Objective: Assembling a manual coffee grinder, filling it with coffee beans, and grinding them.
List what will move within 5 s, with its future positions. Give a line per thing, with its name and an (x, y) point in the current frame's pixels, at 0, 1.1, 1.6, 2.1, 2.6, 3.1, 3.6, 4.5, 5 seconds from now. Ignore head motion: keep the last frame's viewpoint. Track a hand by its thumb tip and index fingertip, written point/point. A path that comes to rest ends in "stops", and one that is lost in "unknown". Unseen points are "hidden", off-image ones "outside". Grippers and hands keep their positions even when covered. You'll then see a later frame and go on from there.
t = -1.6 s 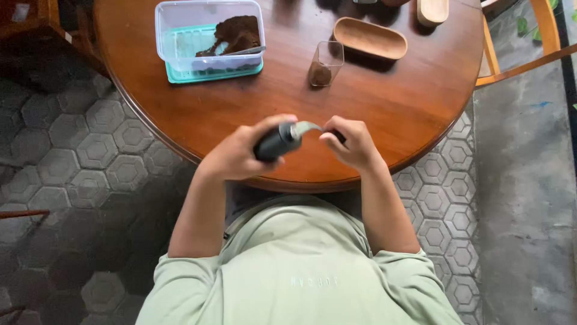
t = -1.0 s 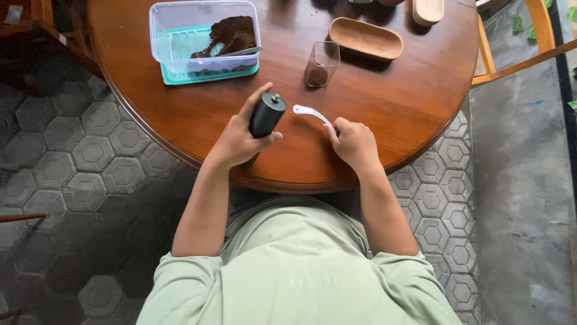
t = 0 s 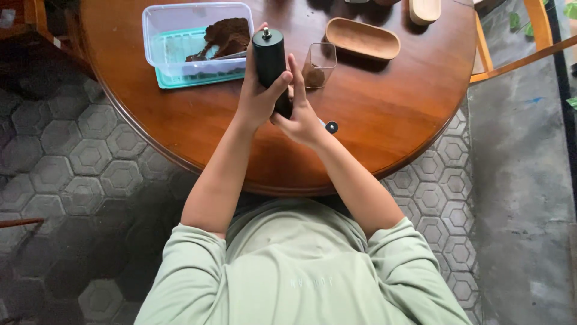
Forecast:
black cylindrical grinder body: (270, 59) (281, 68) (279, 69) (268, 79) (260, 78) (257, 76) (253, 75) (243, 67) (259, 68)
black grinder catch cup: (282, 105) (288, 101) (288, 103) (286, 112) (283, 113) (281, 114) (282, 112) (319, 83) (352, 49)
round black grinder lid: (268, 38) (279, 50) (275, 50) (261, 63) (252, 63) (247, 60) (242, 57) (225, 52) (250, 52)
left hand: (289, 71)/(266, 28) (266, 86)/(272, 39) (262, 81)/(275, 39) (292, 102)/(295, 91) (282, 96)/(283, 93) (281, 93)/(281, 85) (277, 88)/(279, 86) (266, 70)/(266, 68) (283, 77)/(286, 85)
right hand: (273, 112)/(292, 58) (277, 104)/(301, 65) (277, 106)/(299, 69) (271, 120)/(278, 110) (263, 122)/(266, 114) (268, 121)/(273, 81) (270, 120)/(274, 99) (299, 88)/(316, 69) (345, 62)/(356, 35)

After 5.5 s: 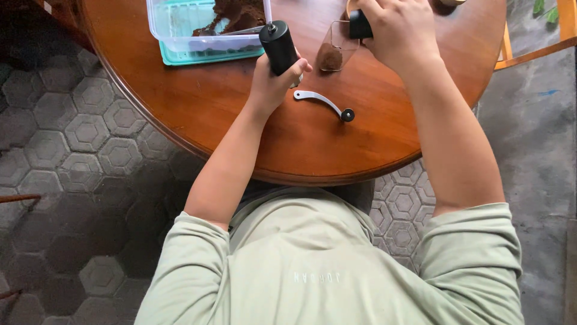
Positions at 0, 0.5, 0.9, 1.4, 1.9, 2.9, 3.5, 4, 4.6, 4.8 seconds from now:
black cylindrical grinder body: (280, 50) (282, 50) (282, 50) (283, 49) (279, 48) (262, 40) (280, 45) (292, 77) (247, 56) (244, 55)
black grinder catch cup: (361, 24) (352, 27) (350, 29) (352, 28) (366, 25) (292, 87) (297, 90) hidden hidden hidden
round black grinder lid: (273, 32) (276, 33) (276, 32) (276, 32) (272, 31) (250, 19) (275, 22) (309, 61) (285, 74) (281, 74)
left hand: (304, 63)/(301, 63) (306, 64)/(305, 68) (305, 64)/(303, 66) (306, 63)/(303, 65) (303, 62)/(301, 65) (288, 49)/(291, 57) (305, 61)/(310, 66) (292, 98)/(284, 78) (258, 73)/(240, 64) (256, 67)/(242, 56)
right hand: (368, 40)/(363, 4) (386, 23)/(369, 18) (385, 28)/(367, 23) (386, 25)/(370, 17) (359, 42)/(368, 10) (282, 92)/(285, 70) (287, 90)/(288, 77) (312, 78)/(308, 48) (272, 80)/(290, 69) (276, 83)/(286, 69)

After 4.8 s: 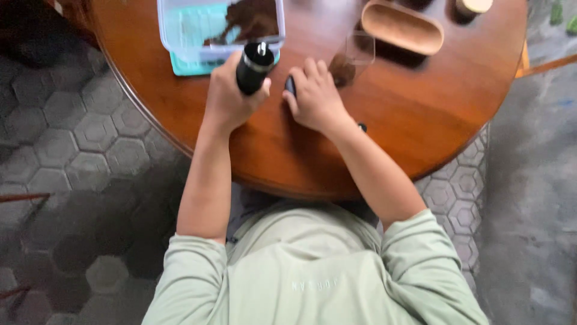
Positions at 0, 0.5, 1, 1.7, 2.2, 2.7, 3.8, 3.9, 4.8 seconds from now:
black cylindrical grinder body: (253, 70) (248, 72) (230, 71) (226, 68) (230, 59) (231, 56) (222, 53) (221, 53) (228, 54)
metal spoon: (252, 40) (256, 29) (278, 5) outside outside outside outside outside outside
left hand: (265, 81)/(251, 70) (262, 84)/(249, 69) (254, 80)/(231, 64) (254, 78)/(230, 59) (250, 73)/(223, 42) (252, 69)/(223, 39) (243, 66)/(216, 41) (242, 66)/(215, 41) (247, 67)/(219, 36)
right hand: (284, 94)/(296, 81) (281, 33)/(295, 55) (286, 27)/(294, 43) (301, 15)/(309, 35) (329, 0)/(337, 25) outside/(331, 20) (310, 0)/(315, 23) (300, 8)/(304, 26) outside/(325, 20)

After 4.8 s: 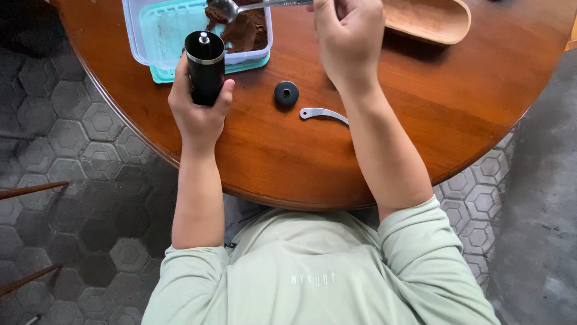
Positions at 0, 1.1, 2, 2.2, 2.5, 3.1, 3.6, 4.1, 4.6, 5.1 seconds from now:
black cylindrical grinder body: (206, 68) (193, 65) (193, 64) (197, 65) (203, 66) (202, 68) (198, 66) (199, 66) (202, 67) (214, 74)
metal spoon: (261, 5) (257, 13) (253, 31) (259, 13) (250, 8) (243, 38) (258, 32) (251, 42) stops
left hand: (229, 80)/(193, 48) (220, 78)/(186, 54) (220, 78)/(184, 53) (223, 78)/(190, 51) (228, 80)/(195, 50) (228, 81)/(193, 53) (224, 79)/(189, 54) (226, 79)/(193, 54) (227, 80)/(194, 55) (237, 87)/(207, 63)
right hand: outside/(315, 22) outside/(323, 34) (293, 5)/(302, 38) outside/(319, 32) outside/(319, 23) (291, 36)/(291, 41) (293, 8)/(306, 37) (283, 20)/(291, 45) (278, 22)/(290, 46) (273, 110)/(292, 93)

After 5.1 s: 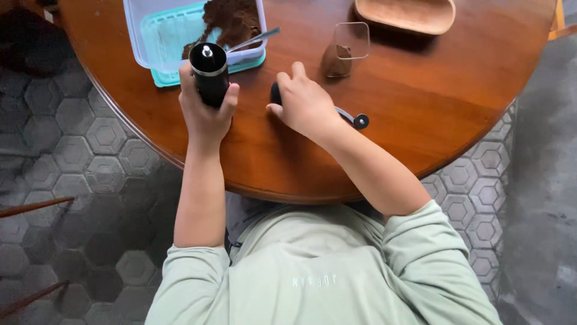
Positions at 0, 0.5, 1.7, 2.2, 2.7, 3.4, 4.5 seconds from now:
black cylindrical grinder body: (210, 74) (254, 93) (256, 96) (246, 90) (271, 100) (283, 104) (283, 97)
metal crank handle with black knob: (343, 114) (343, 114) (343, 114) (325, 106) (324, 103) (317, 98) (319, 102)
round black grinder lid: (277, 92) (268, 84) (267, 85) (251, 79) (281, 95) (299, 103) (298, 95)
left hand: (233, 85)/(203, 64) (267, 102)/(249, 75) (272, 109)/(253, 73) (261, 103)/(240, 74) (279, 113)/(267, 79) (285, 109)/(290, 88) (279, 103)/(299, 85)
right hand: (269, 108)/(286, 91) (272, 96)/(265, 63) (326, 101)/(340, 109) (348, 125)/(338, 113) (334, 112)/(316, 92) (337, 109)/(312, 92) (325, 116)/(309, 91)

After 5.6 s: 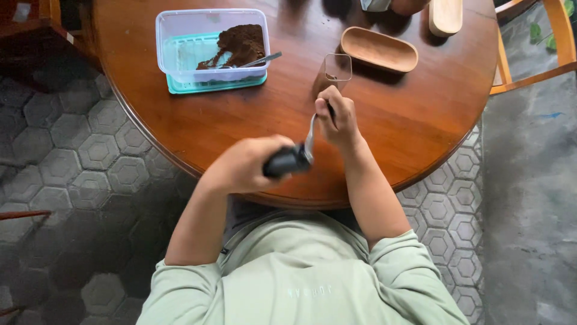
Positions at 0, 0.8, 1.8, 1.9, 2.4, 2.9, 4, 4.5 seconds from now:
black cylindrical grinder body: (287, 162) (283, 152) (292, 72) (298, 75) (307, 116) (317, 81) (319, 68) (346, 109)
metal crank handle with black knob: (312, 129) (310, 123) (337, 87) (332, 92) (343, 63) (367, 56) (396, 49) (393, 46)
round black grinder lid: (305, 156) (300, 145) (309, 61) (316, 67) (327, 118) (339, 79) (342, 72) (369, 110)
left hand: (287, 180)/(295, 150) (278, 169)/(288, 135) (290, 105)/(298, 74) (287, 103)/(298, 73) (299, 136)/(325, 109) (296, 106)/(306, 79) (318, 96)/(350, 46) (323, 121)/(345, 97)
right hand: (321, 101)/(320, 105) (327, 108)/(322, 115) (355, 126)/(352, 119) (333, 140)/(332, 131) (364, 20)/(365, 38) (381, 62)/(360, 62) (432, 56)/(423, 57) (421, 27)/(393, 30)

